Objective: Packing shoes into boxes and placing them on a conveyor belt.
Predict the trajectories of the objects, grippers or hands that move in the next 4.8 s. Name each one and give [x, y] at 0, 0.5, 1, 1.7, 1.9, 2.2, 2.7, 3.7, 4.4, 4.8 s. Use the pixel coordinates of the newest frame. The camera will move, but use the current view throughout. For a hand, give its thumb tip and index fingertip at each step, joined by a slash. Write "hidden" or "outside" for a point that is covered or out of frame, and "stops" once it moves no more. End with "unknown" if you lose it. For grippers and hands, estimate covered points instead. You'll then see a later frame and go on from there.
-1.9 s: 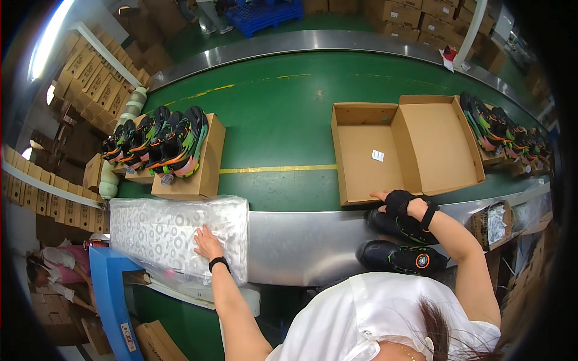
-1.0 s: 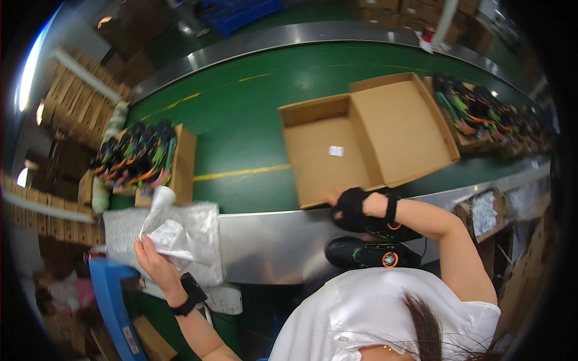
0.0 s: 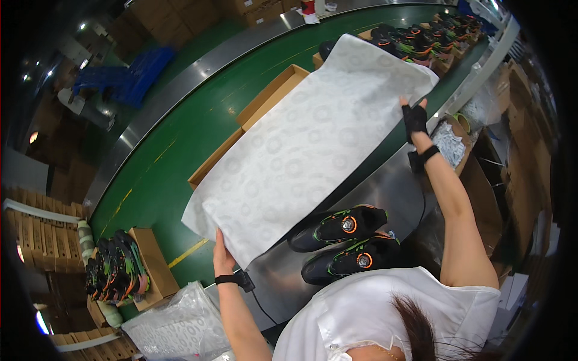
brown cardboard shoe box: [262, 113] [262, 113] [262, 113] [262, 113] [262, 113] [262, 113] [262, 113] [247, 187] [258, 192] [167, 298]
white patterned tissue sheet: [307, 149] [282, 145] [233, 184] [257, 169] [249, 163] [254, 167] [255, 166] hidden hidden hidden
black sneaker with green and orange trim: [352, 260] [347, 258] [261, 116] [242, 203] [263, 218] hidden hidden hidden hidden hidden
black sneaker with green and orange trim: [339, 227] [339, 227] [339, 227] [339, 227] [339, 227] [339, 227] [333, 243] hidden hidden hidden
black sneaker with green and orange trim: [357, 75] [357, 75] [357, 75] [357, 75] [357, 75] [357, 75] [357, 75] [357, 75] [357, 75] [339, 74]
left hand: [221, 229]/[229, 231] [228, 222]/[231, 220] [208, 237]/[214, 242] [179, 235]/[184, 233] [210, 206]/[216, 203] [262, 211]/[248, 203] [319, 258]/[309, 226] [207, 217]/[220, 212] [219, 229]/[232, 218] [206, 325]/[209, 310]
right hand: [403, 101]/[418, 95] [361, 266]/[362, 245] [289, 105]/[285, 111] [241, 199]/[255, 195] [236, 208]/[245, 203] [312, 152]/[315, 151] [353, 219]/[350, 217] [301, 207]/[283, 197] [295, 217]/[277, 211] [345, 114]/[347, 99]

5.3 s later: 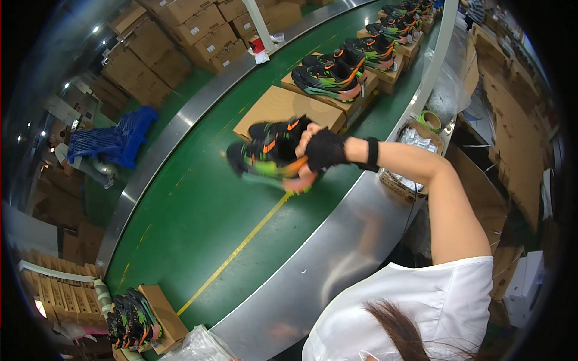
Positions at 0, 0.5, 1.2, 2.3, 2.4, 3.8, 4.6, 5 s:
brown cardboard shoe box: [289, 116] [289, 116] [277, 173] [261, 213] stops
black sneaker with green and orange trim: [269, 166] [321, 296] [314, 302] stops
black sneaker with green and orange trim: [280, 135] [304, 269] [292, 280] stops
white patterned tissue sheet: hidden hidden outside outside [190, 353] [176, 299] [187, 232] [268, 205]
white patterned tissue sheet: hidden hidden hidden hidden hidden hidden [197, 310] [187, 330]
left hand: outside/[221, 356] [295, 248]/[291, 247] [290, 249]/[277, 237] [212, 353]/[208, 353] [214, 349]/[208, 349] [178, 281]/[166, 267] [229, 299]/[224, 294] [203, 349]/[199, 347]
right hand: [306, 176]/[309, 158] [309, 258]/[304, 254] [354, 115]/[344, 105] [393, 170]/[387, 163] [382, 186]/[373, 178] [219, 254]/[219, 256] [247, 171]/[254, 185] [364, 95]/[358, 107]

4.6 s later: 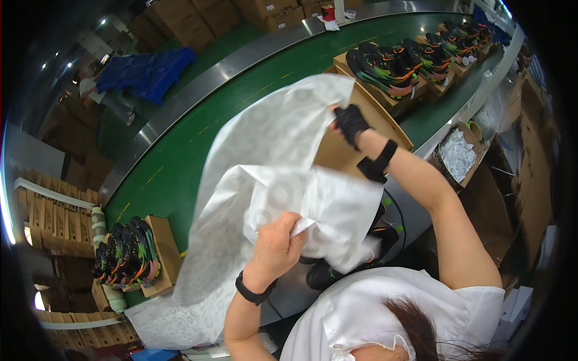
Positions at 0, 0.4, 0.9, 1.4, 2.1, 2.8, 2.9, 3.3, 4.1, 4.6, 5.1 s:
brown cardboard shoe box: [352, 144] [352, 144] [352, 144] [352, 144] [352, 144] [352, 144] [352, 144] [352, 144] [352, 144] [259, 175] [265, 179]
black sneaker with green and orange trim: [348, 266] [348, 266] [348, 266] [356, 257] [284, 171] [290, 223] hidden hidden hidden hidden hidden
black sneaker with green and orange trim: [379, 209] [379, 209] [379, 209] [379, 209] [379, 209] [379, 209] [379, 209] [350, 220] [262, 179] hidden hidden
white patterned tissue sheet: [257, 144] [334, 149] [353, 145] [317, 141] [304, 143] [309, 145] [297, 159] [297, 150] [297, 150] hidden hidden
white patterned tissue sheet: [312, 215] [198, 269] [202, 264] stops
left hand: [293, 230]/[290, 222] [204, 294]/[200, 292] [238, 220]/[231, 223] [241, 203]/[246, 206] [215, 208]/[217, 209] [286, 198]/[275, 182] [286, 202]/[271, 190] [338, 244]/[324, 220] [256, 185]/[261, 185] [225, 212]/[236, 208] [249, 214]/[256, 215]
right hand: [329, 108]/[332, 123] [444, 86]/[437, 93] [465, 110]/[458, 109] [384, 260]/[389, 254] [296, 176]/[301, 169] [313, 193]/[311, 180] [338, 193]/[340, 183] [358, 232]/[359, 210] [333, 239]/[328, 228] [329, 194]/[315, 182] [330, 201]/[312, 195]

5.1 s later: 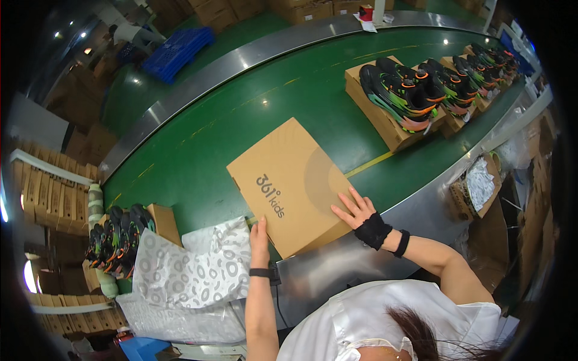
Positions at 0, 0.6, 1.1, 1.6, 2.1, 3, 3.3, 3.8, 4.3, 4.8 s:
brown cardboard shoe box: [291, 187] [235, 304] outside outside hidden hidden hidden hidden hidden hidden
white patterned tissue sheet: [194, 266] [194, 266] [209, 278] [265, 248] [307, 240] [192, 249] [149, 270] [270, 212] [241, 178] [315, 181]
pair of black sneakers with green and orange trim: [399, 92] [399, 92] [399, 92] [399, 92] [399, 92] [385, 100] [401, 119] [354, 266] stops
brown cardboard shoe box: [388, 122] [388, 122] [388, 122] [388, 122] [388, 122] [388, 122] [388, 122] [388, 122] [388, 113] [424, 144]
left hand: [264, 220]/[271, 221] [244, 358]/[244, 335] outside unknown
right hand: [353, 215]/[337, 209] [337, 245]/[330, 214] [270, 272]/[254, 268] [347, 239]/[333, 233] [363, 227]/[355, 224] [396, 136]/[399, 119] [401, 128]/[405, 117] [380, 279]/[378, 264] [349, 151]/[351, 140] [465, 138]/[460, 128]

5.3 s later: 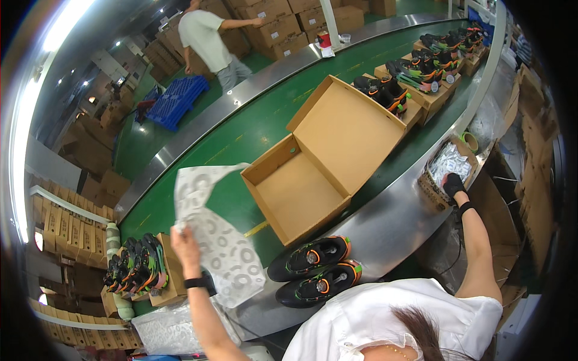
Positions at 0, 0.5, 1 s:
white patterned tissue sheet: [217, 235] [174, 173] [321, 133]
left hand: [187, 225]/[186, 225] [232, 195]/[228, 187] [306, 186]/[291, 177]
right hand: [447, 179]/[447, 180] [323, 197]/[320, 149] [391, 81]/[396, 83]

